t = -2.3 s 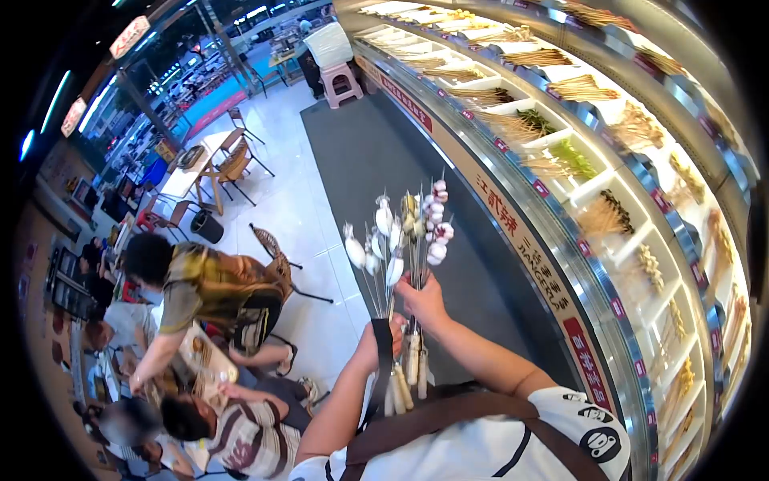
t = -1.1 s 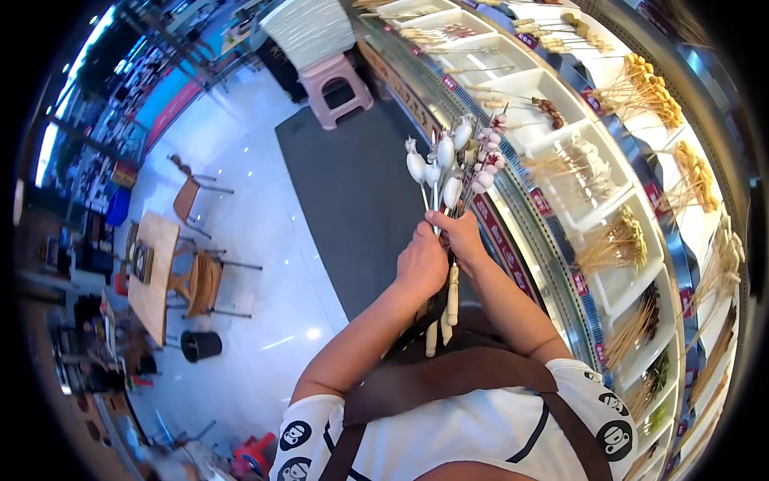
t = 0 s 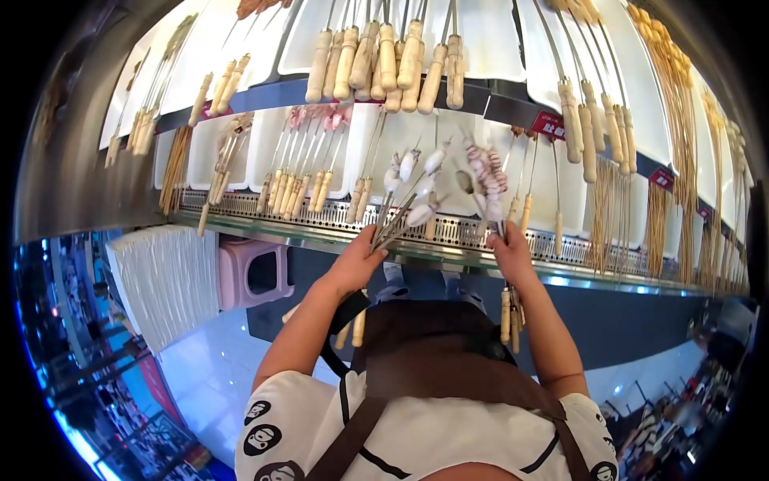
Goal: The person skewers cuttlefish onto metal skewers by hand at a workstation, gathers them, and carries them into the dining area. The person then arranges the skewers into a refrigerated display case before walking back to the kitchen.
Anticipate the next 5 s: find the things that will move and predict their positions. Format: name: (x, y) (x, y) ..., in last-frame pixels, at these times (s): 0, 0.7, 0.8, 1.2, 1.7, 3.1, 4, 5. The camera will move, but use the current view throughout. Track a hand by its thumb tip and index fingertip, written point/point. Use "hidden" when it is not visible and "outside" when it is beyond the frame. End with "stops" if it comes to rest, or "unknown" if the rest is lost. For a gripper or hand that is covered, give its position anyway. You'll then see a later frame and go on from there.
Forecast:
bunch of white cuttlefish skewers: (387, 234) (420, 171) (416, 170) (418, 178) (348, 181) stops
bunch of purple tentacle skewers: (500, 234) (509, 235) (508, 237) (482, 217) (447, 205) (411, 210) (385, 196) (373, 158)
bunch of grey-brown shellfish skewers: (491, 238) (495, 245) (496, 244) (474, 222) (429, 199) (389, 214) (263, 241) (245, 283)
left hand: (384, 253)/(380, 231) (422, 159)/(417, 151) (421, 158)/(414, 154) (423, 146)/(412, 141) (443, 168)/(440, 168) (395, 189)/(403, 198) (244, 212)/(254, 221) (232, 259)/(245, 256)
right hand: (494, 237)/(495, 234) (496, 247)/(498, 247) (496, 248)/(497, 247) (471, 211)/(472, 205) (441, 184)/(432, 182) (404, 185)/(404, 202) (384, 187)/(385, 195) (374, 134)/(373, 138)

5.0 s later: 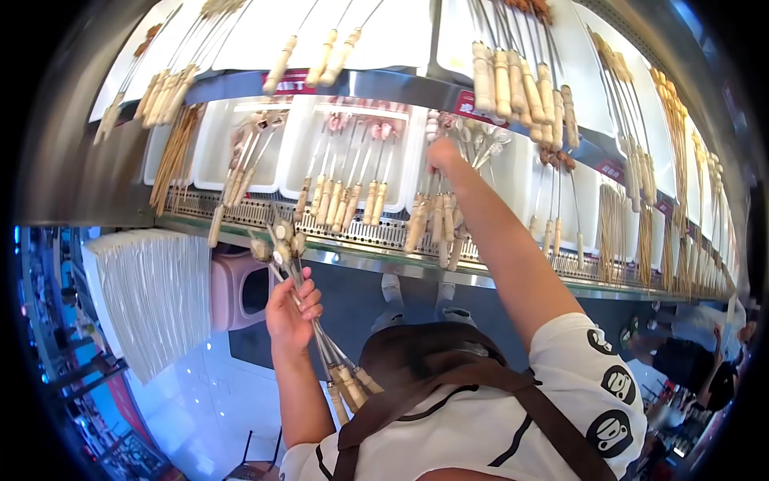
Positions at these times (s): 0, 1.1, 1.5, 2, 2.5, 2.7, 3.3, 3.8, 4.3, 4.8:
bunch of white cuttlefish skewers: (463, 192) (490, 189) (504, 189) (547, 187) (547, 187) (547, 187) (504, 199) (479, 194) (468, 197) (474, 197)
bunch of purple tentacle skewers: (433, 174) (447, 180) stops
bunch of grey-brown shellfish skewers: (306, 307) (444, 223) (461, 209) (450, 207) (494, 225) (482, 223) (540, 232) (544, 237) (506, 192) (503, 187)
single wooden-handled cuttlefish skewer: hidden hidden hidden (536, 235) (519, 216) (513, 212) hidden hidden hidden hidden
left hand: (288, 276)/(306, 272) (465, 219)/(461, 212) (470, 191)/(462, 181) (464, 180)/(460, 181) (501, 189)/(503, 189) (484, 187)/(487, 187) (505, 185)/(474, 161) (480, 179)/(475, 175) (477, 172)/(467, 170) (455, 204)/(441, 181)
right hand: (427, 150)/(425, 155) (485, 180)/(486, 181) (490, 183)/(490, 182) (533, 225)/(523, 230) (513, 225)/(509, 224) (511, 211)/(507, 210) (536, 241)/(538, 245) (542, 243)/(542, 241) (507, 186)/(512, 180) (498, 192)/(514, 172)

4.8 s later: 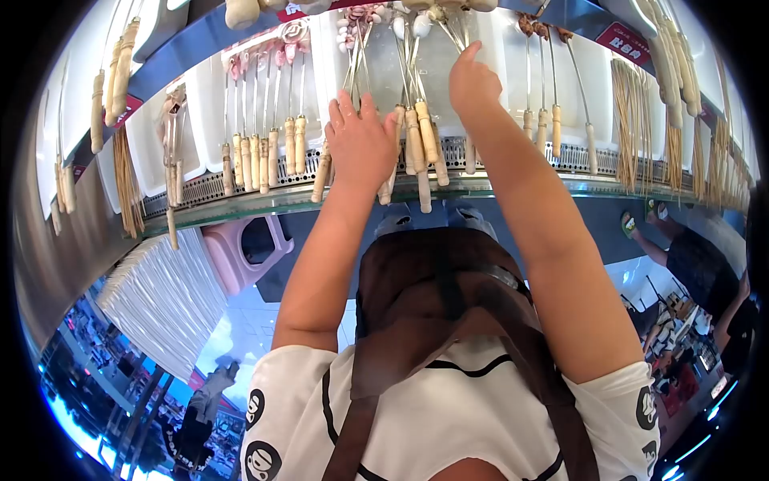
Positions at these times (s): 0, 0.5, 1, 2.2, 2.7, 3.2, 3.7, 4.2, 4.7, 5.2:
bunch of grey-brown shellfish skewers: (469, 72) (471, 88) (466, 79) (466, 79) (466, 79) (466, 79) (466, 79) hidden hidden hidden
single wooden-handled squid skewer: (169, 180) (169, 180) (169, 180) (169, 180) (159, 184) (159, 157) (159, 157) hidden hidden hidden
left hand: (390, 118)/(363, 93) (394, 166)/(351, 139) (397, 190)/(339, 151) (269, 210)/(222, 192) (154, 226)/(162, 227) (178, 173)/(161, 164) (225, 253)/(204, 235) (427, 303)/(431, 281) (568, 293)/(567, 276) (643, 317)/(645, 307)
right hand: (461, 80)/(479, 49) (460, 57)/(463, 57) (389, 114)/(399, 84) (366, 74)/(373, 75) (377, 139)/(376, 120) (332, 233)/(338, 209) (350, 336)/(354, 316) (504, 367)/(491, 368) (617, 355)/(612, 350) (633, 362)/(631, 357)

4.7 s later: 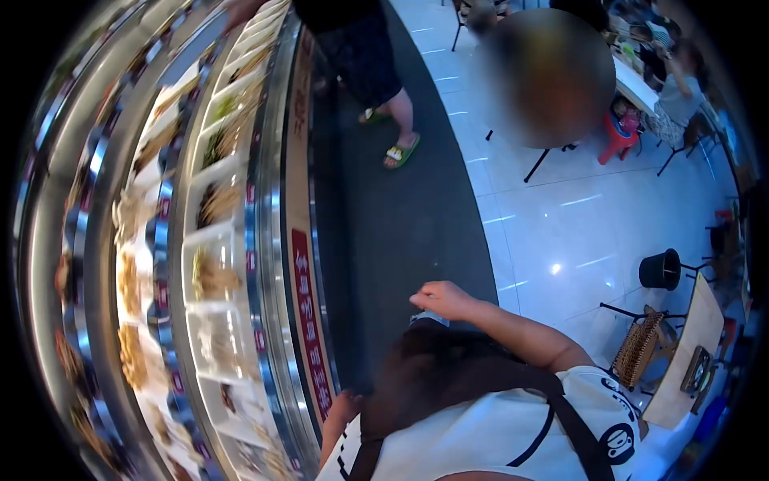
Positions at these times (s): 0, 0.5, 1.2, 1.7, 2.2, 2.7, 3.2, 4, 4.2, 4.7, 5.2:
left hand: (358, 392)/(350, 387) (411, 159)/(401, 158) (411, 22)/(408, 28) (389, 7)/(387, 13) outside outside outside outside outside outside outside
right hand: (414, 294)/(417, 296) (501, 97)/(497, 105) outside outside outside outside outside outside outside outside outside

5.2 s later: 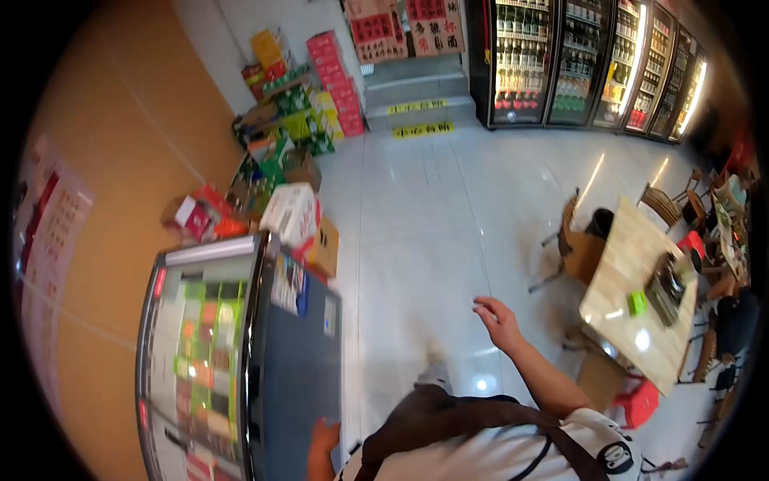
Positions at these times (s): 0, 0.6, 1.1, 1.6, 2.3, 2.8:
curtain panel with large black calligraphy: (376, 30) (376, 30) (376, 30) (322, 10) hidden hidden
curtain panel with red blocks and text columns: (435, 26) (435, 26) (435, 26) (478, 3) hidden hidden
left hand: (340, 422)/(324, 414) (381, 126)/(370, 129) (396, 27)/(396, 25) (372, 8)/(365, 6) (357, 4)/(353, 4) (358, 6)/(356, 8)
right hand: (489, 311)/(484, 312) (453, 105)/(456, 107) (411, 15)/(411, 16) outside (387, 0)/(387, 4) (374, 2)/(375, 3)

